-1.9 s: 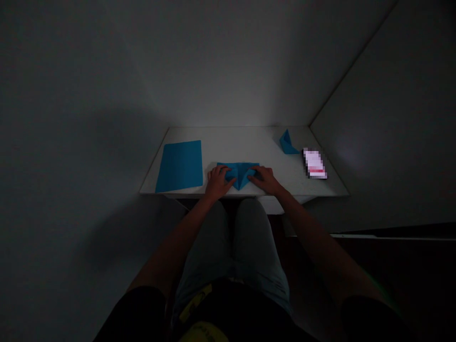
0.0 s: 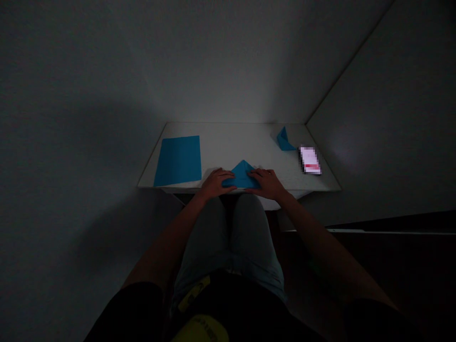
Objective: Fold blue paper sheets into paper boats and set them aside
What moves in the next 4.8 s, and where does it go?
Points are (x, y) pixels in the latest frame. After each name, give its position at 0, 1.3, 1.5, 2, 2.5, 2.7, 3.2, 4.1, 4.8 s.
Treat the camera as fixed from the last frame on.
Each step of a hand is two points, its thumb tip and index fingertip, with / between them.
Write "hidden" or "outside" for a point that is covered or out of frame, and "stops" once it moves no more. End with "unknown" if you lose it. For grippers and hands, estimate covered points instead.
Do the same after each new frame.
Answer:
blue folding paper: (242, 176) (243, 179) (244, 181) (239, 175) (240, 181) (242, 184) (242, 183) (243, 187) (245, 175)
left hand: (235, 187)/(236, 179) (227, 191)/(233, 180) (225, 185)/(226, 185) (223, 171)/(221, 163) (224, 186)/(227, 178) (221, 190)/(226, 183) (225, 184)/(225, 173) (227, 183)/(225, 179) (226, 178)/(225, 176)
right hand: (245, 190)/(246, 175) (258, 191)/(253, 180) (261, 186)/(258, 185) (255, 171)/(257, 161) (257, 187)/(251, 177) (261, 193)/(253, 181) (256, 183)/(255, 172) (256, 182)/(256, 179) (260, 179)/(260, 177)

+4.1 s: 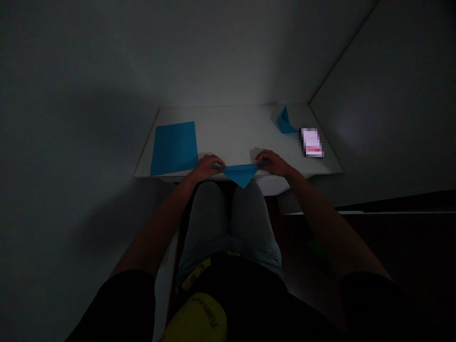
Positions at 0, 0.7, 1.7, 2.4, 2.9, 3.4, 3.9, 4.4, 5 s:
blue folding paper: (242, 174) (243, 161) (240, 154) (240, 154) (233, 155) (235, 158) (236, 162) (235, 168) (240, 156)
left hand: (225, 170)/(223, 166) (224, 165)/(223, 163) (225, 158)/(221, 159) (224, 159)/(220, 161) (227, 160)/(223, 163) (227, 164)/(231, 159) (228, 160)/(228, 153) (230, 181)/(234, 165) (231, 155)/(233, 151)
right hand: (255, 167)/(255, 165) (259, 164)/(259, 162) (252, 157)/(254, 152) (249, 156)/(253, 152) (240, 163)/(237, 154) (240, 165)/(238, 157) (245, 158)/(241, 151) (240, 182)/(237, 162) (251, 147)/(249, 147)

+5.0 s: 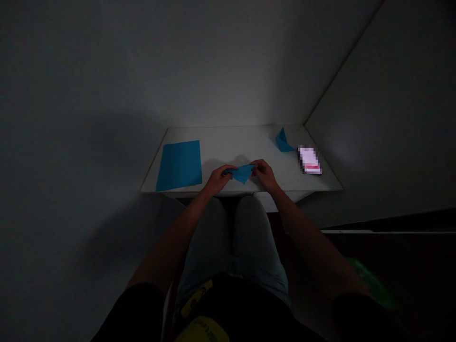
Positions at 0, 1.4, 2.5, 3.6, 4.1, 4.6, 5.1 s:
left hand: (233, 172)/(236, 168) (243, 179)/(241, 169) (241, 179)/(239, 171) (238, 173)/(234, 167) (232, 166)/(231, 170) (226, 160)/(221, 166) (233, 166)/(232, 175)
right hand: (252, 165)/(251, 165) (240, 173)/(241, 167) (239, 176)/(241, 166) (244, 171)/(244, 168) (249, 166)/(251, 170) (258, 161)/(259, 164) (246, 170)/(252, 172)

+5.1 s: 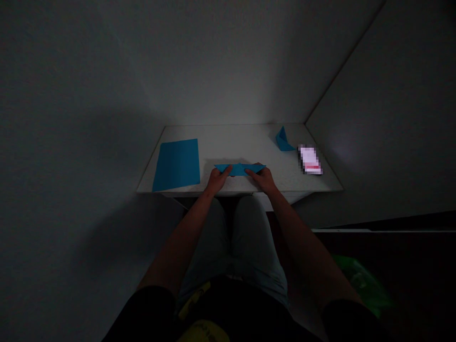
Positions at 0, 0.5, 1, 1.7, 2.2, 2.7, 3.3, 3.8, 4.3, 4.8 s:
blue folding paper: (239, 170) (235, 170) (236, 171) (280, 144) (271, 146) stops
blue folding paper: (177, 163) (177, 163) (177, 163) (177, 163) (177, 164) (215, 176) (234, 171) (232, 173) (234, 177) (235, 182)
left hand: (232, 165)/(231, 175) (214, 157)/(219, 166) (217, 158)/(221, 166) (226, 162)/(227, 166) (191, 192)/(179, 175) (211, 196)/(218, 195) (223, 178)/(208, 161) (235, 194)/(232, 175) (229, 193)/(228, 176) (219, 194)/(226, 187)
right hand: (246, 170)/(251, 172) (253, 164)/(247, 173) (253, 184)/(248, 184) (280, 154)/(283, 148) (248, 171)/(247, 166) (233, 191)/(229, 176) (248, 176)/(258, 158) (239, 192)/(238, 174) (246, 198)/(243, 178) (256, 193)/(246, 186)

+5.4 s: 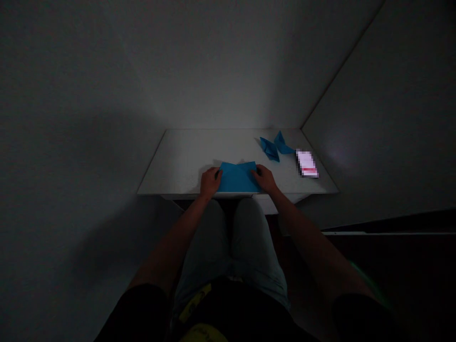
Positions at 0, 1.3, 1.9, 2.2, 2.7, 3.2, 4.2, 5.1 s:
blue folding paper: (238, 178) (239, 180) (239, 182) (239, 182) (238, 183) (238, 177) (243, 190) (242, 191)
left hand: (222, 169)/(223, 169) (235, 194)/(237, 185) (232, 183)/(235, 175) (234, 183)/(236, 180) (229, 197)/(233, 185) (225, 171)/(222, 168) (222, 196)/(229, 187) (227, 189)/(225, 177)
right hand: (250, 168)/(250, 168) (244, 195)/(239, 179) (245, 185)/(240, 174) (247, 178)/(241, 170) (248, 196)/(247, 177) (257, 172)/(256, 171) (261, 196)/(253, 185) (260, 189)/(255, 186)

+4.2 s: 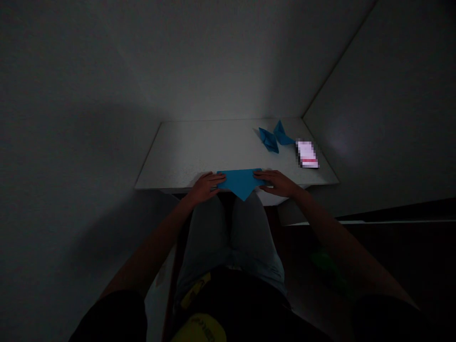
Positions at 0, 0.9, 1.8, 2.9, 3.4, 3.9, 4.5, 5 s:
blue folding paper: (241, 182) (240, 183) (241, 182) (239, 176) (240, 160) (238, 162) stops
left hand: (221, 189)/(227, 180) (225, 182)/(223, 170) unknown
right hand: (260, 188)/(251, 178) (258, 181)/(253, 178) (255, 181)/(256, 170) (255, 179)/(252, 178) (255, 161)/(258, 159) (251, 167)/(253, 159) (249, 168)/(251, 160) (251, 165)/(251, 162)

